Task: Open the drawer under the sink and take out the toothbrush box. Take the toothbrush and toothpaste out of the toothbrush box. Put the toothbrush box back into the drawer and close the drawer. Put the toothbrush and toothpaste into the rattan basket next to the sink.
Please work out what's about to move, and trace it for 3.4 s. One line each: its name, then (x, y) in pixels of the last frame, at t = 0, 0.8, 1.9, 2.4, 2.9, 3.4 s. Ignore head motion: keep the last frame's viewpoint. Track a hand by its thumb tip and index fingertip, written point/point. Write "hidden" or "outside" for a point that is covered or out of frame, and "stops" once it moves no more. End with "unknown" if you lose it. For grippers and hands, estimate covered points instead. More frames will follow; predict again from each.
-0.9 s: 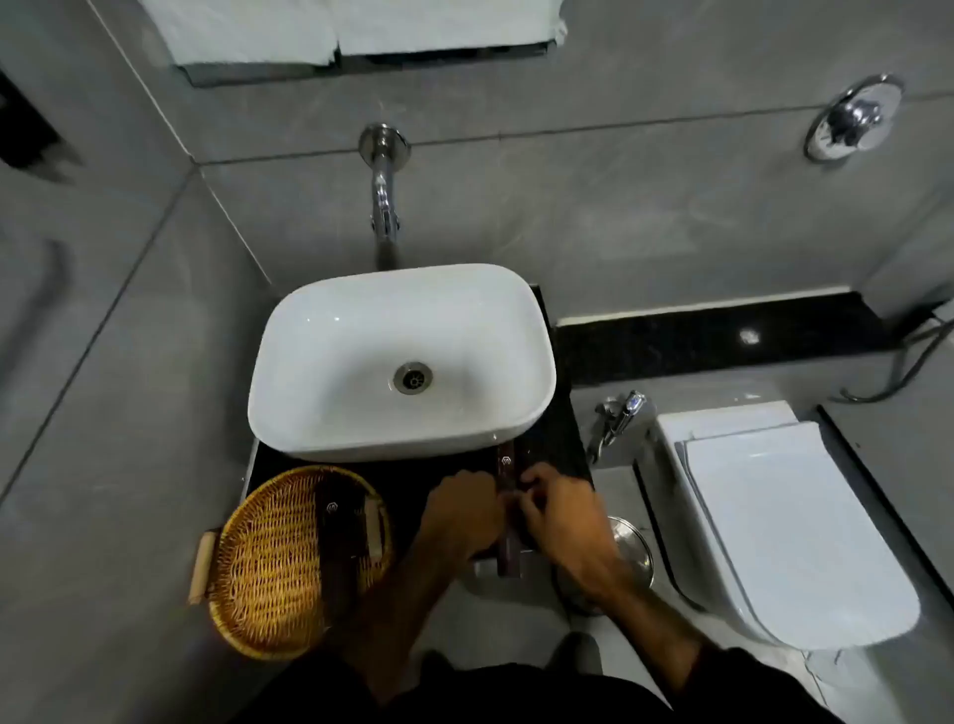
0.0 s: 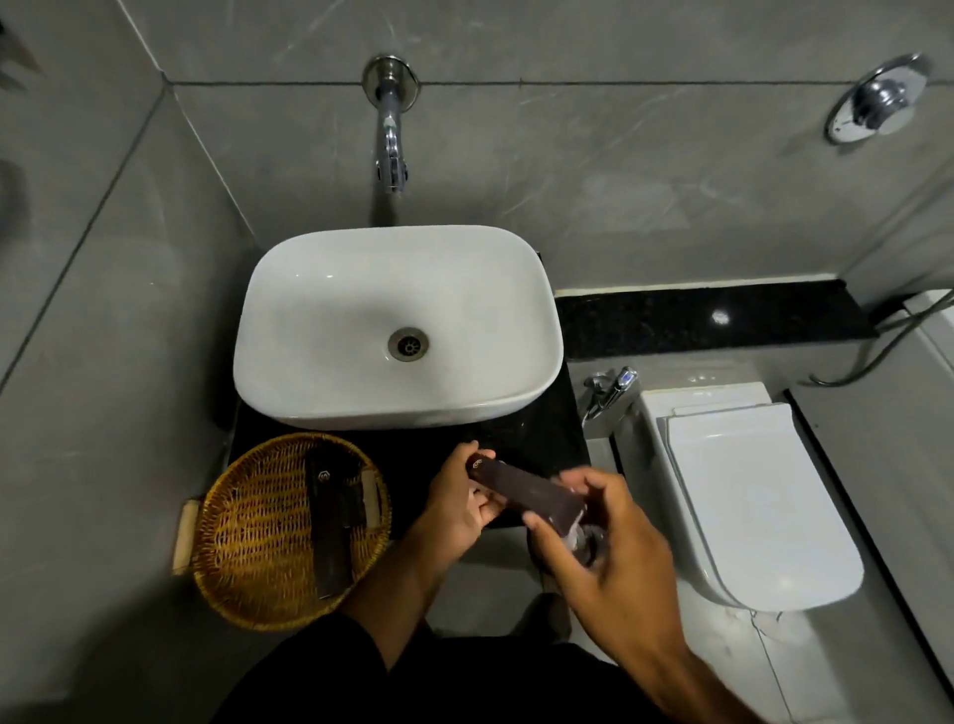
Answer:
dark brown toothbrush box: (525, 493) (683, 485) (673, 492) (632, 524) hidden hidden
white toothbrush: hidden (496, 486) (503, 527) (542, 645) (344, 580) (283, 511)
small toothpaste tube: hidden (482, 495) (493, 526) (489, 559) (314, 520) (256, 507)
left hand: (479, 446)/(493, 457) (492, 475)/(492, 483) (489, 497)/(500, 509) (499, 497)/(496, 526) (296, 500)/(309, 493) (271, 513)/(262, 508)
right hand: (533, 528)/(560, 487) (781, 533)/(840, 437) (644, 535)/(673, 522) (520, 564)/(512, 587) (358, 593)/(339, 627) (287, 529)/(298, 529)

